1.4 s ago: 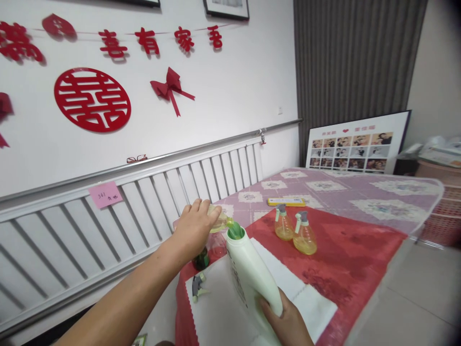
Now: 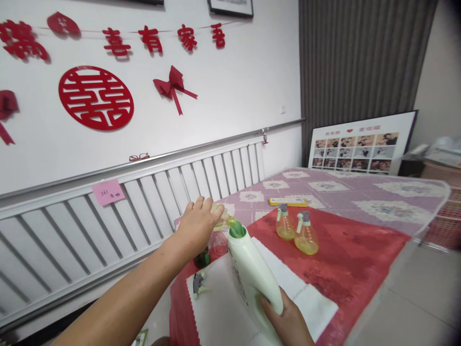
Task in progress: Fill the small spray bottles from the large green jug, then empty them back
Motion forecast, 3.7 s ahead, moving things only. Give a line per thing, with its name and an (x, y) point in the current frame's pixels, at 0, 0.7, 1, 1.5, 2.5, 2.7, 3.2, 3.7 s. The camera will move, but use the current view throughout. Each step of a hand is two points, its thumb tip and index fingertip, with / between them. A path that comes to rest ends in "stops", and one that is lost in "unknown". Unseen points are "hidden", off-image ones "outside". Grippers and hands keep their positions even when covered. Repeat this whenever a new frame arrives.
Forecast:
yellow spray bottle: (219, 218) (220, 218) (221, 219) (221, 219) (221, 218) (222, 218) (223, 216) (216, 208)
left hand: (203, 227)/(222, 207) (204, 228)/(223, 207) (204, 228)/(223, 207) (205, 228)/(224, 207) (208, 226)/(224, 209) (208, 225)/(224, 209) (212, 222)/(224, 212) (220, 233)/(235, 212)

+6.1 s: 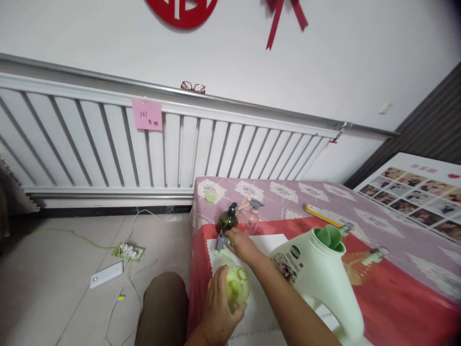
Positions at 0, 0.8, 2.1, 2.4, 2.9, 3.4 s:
grey and green spray head: (223, 241) (283, 252) (256, 275) (252, 278) (248, 278) (255, 275)
right hand: (224, 241)/(224, 235) (261, 249)/(262, 241) (246, 279)/(237, 260) (245, 283)/(237, 266) stops

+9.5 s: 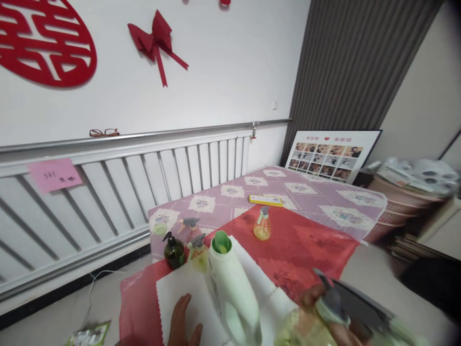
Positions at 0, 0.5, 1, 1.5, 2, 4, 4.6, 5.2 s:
yellow spray bottle: (260, 279) outside outside outside outside (192, 305) (181, 279) (185, 247)
grey and green spray head: (269, 257) (225, 307) (215, 295) (200, 292) (198, 295) (250, 262) (246, 266) (246, 266)

